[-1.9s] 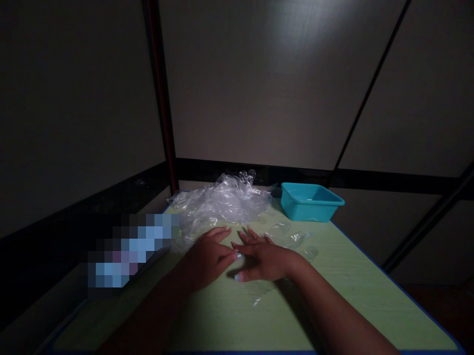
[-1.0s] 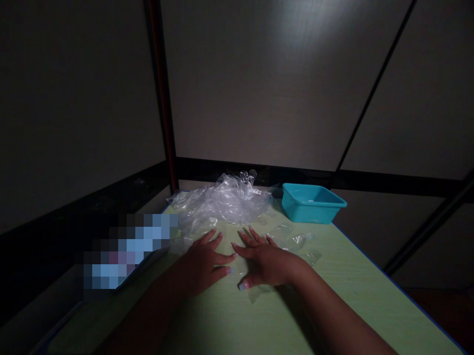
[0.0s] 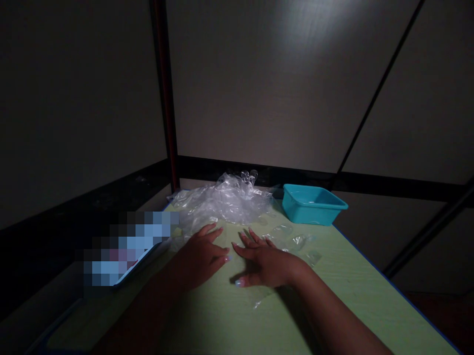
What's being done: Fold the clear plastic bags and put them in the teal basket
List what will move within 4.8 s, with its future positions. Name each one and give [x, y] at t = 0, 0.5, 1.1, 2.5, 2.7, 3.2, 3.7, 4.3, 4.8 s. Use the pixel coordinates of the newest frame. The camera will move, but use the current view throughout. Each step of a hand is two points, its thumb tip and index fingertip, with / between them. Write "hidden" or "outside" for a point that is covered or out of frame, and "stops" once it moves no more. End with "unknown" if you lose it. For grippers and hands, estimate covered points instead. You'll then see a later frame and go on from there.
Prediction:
left hand: [227, 259]/[232, 256] [228, 269]/[236, 258] [229, 258]/[232, 253] [234, 266]/[238, 247] [235, 266]/[238, 247] [235, 266]/[237, 249] [235, 267]/[237, 248] [230, 257]/[237, 248] [235, 264]/[238, 249]

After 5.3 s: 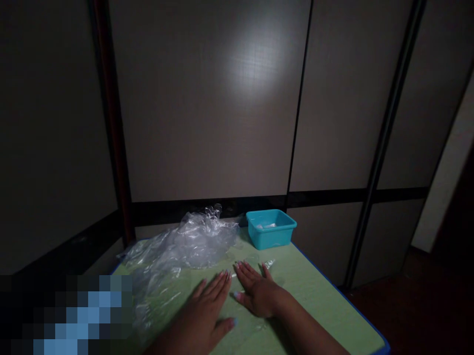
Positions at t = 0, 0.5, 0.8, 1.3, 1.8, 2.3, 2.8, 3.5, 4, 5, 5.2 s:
left hand: [230, 318]/[234, 278] [231, 329]/[232, 290] [228, 317]/[233, 287] [214, 292]/[218, 275] [223, 309]/[232, 287] [191, 282]/[206, 263] [210, 293]/[215, 272] [218, 319]/[224, 285] [221, 309]/[224, 292] [223, 317]/[219, 319] [224, 323]/[220, 326]
right hand: [237, 294]/[236, 265] [243, 274]/[243, 257] [253, 260]/[251, 253] [260, 253]/[258, 254] [253, 256]/[252, 259] [236, 354]/[224, 335] outside outside outside/[222, 336] [260, 318]/[254, 292] [270, 312]/[258, 302]

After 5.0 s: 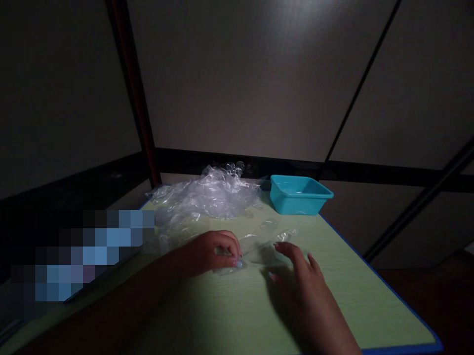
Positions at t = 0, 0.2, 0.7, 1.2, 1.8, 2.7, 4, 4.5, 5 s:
clear plastic glove-shaped bag: [261, 252] [262, 254] [265, 268] [262, 272] [255, 273] [254, 271] [255, 270] [256, 269] [260, 269]
left hand: [240, 265]/[235, 266] [240, 271]/[235, 272] [238, 266]/[234, 271] [237, 263]/[229, 272] [231, 258]/[229, 257] [228, 243]/[229, 247] [231, 249]/[230, 250] [228, 247]/[230, 250] [238, 255]/[234, 250]
right hand: [279, 276]/[275, 250] [290, 273]/[277, 260] [300, 289]/[290, 284] [291, 278]/[291, 287] [284, 270]/[283, 281] [285, 266]/[282, 278] [284, 265]/[280, 276] [280, 265]/[279, 273] [286, 266]/[282, 272]

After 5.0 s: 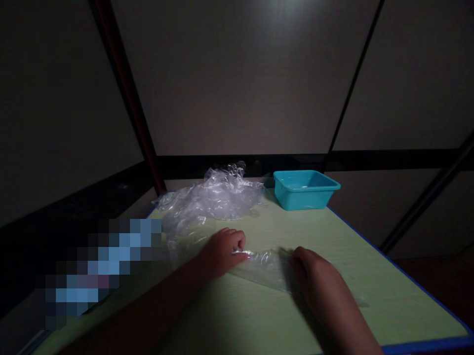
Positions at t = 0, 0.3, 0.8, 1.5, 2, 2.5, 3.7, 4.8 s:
clear plastic glove-shaped bag: [270, 268] [270, 268] [275, 269] [279, 270] [284, 269] [281, 262] [286, 258] [276, 260]
left hand: [246, 256]/[242, 251] [245, 254]/[241, 251] [262, 284]/[272, 252] [262, 311]/[276, 268] [262, 327]/[278, 280] [265, 315]/[273, 267] unknown
right hand: [296, 263]/[293, 270] [298, 263]/[292, 268] [297, 261]/[293, 267] [299, 261]/[290, 259] [311, 262]/[305, 254] [263, 304]/[268, 260] [310, 288]/[312, 251] [293, 268]/[291, 244]

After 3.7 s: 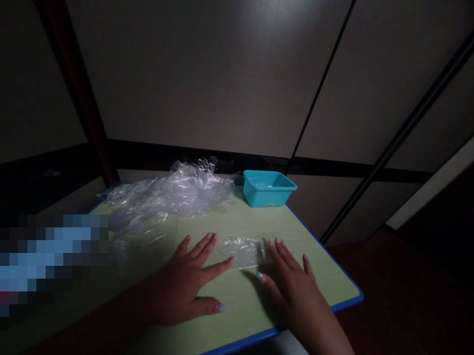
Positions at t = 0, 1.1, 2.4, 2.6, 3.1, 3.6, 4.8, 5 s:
clear plastic glove-shaped bag: [246, 251] [236, 254] [206, 250] [206, 250] [206, 250] [207, 251] [206, 254] [205, 255]
right hand: [261, 276]/[267, 244] [249, 260]/[250, 238] [190, 250]/[184, 223] [224, 214]/[225, 193] [226, 211]/[227, 201] [220, 232]/[222, 232] [218, 238]/[220, 237] [219, 237]/[220, 237]

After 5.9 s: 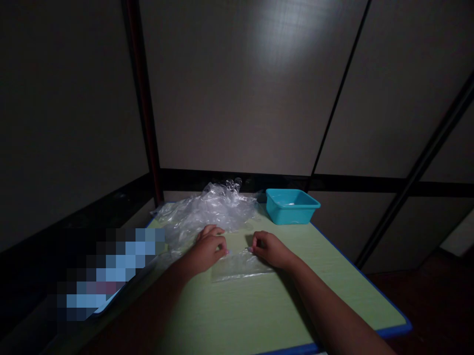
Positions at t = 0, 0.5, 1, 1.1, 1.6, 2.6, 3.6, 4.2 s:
clear plastic glove-shaped bag: [243, 263] [242, 265] [252, 263] [251, 264] [255, 264] [261, 261] [266, 263] [265, 261]
left hand: [226, 251]/[225, 253] [228, 255]/[227, 252] [244, 267]/[257, 246] [243, 270]/[256, 249] [246, 275]/[254, 255] [246, 276]/[253, 255] [249, 282]/[253, 254] [249, 282]/[254, 255]
right hand: [252, 249]/[255, 250] [252, 250]/[255, 250] [253, 249]/[254, 251] [253, 249]/[254, 251] [257, 248]/[256, 246] [249, 300]/[249, 269] [281, 284]/[284, 259] [286, 269]/[285, 251]

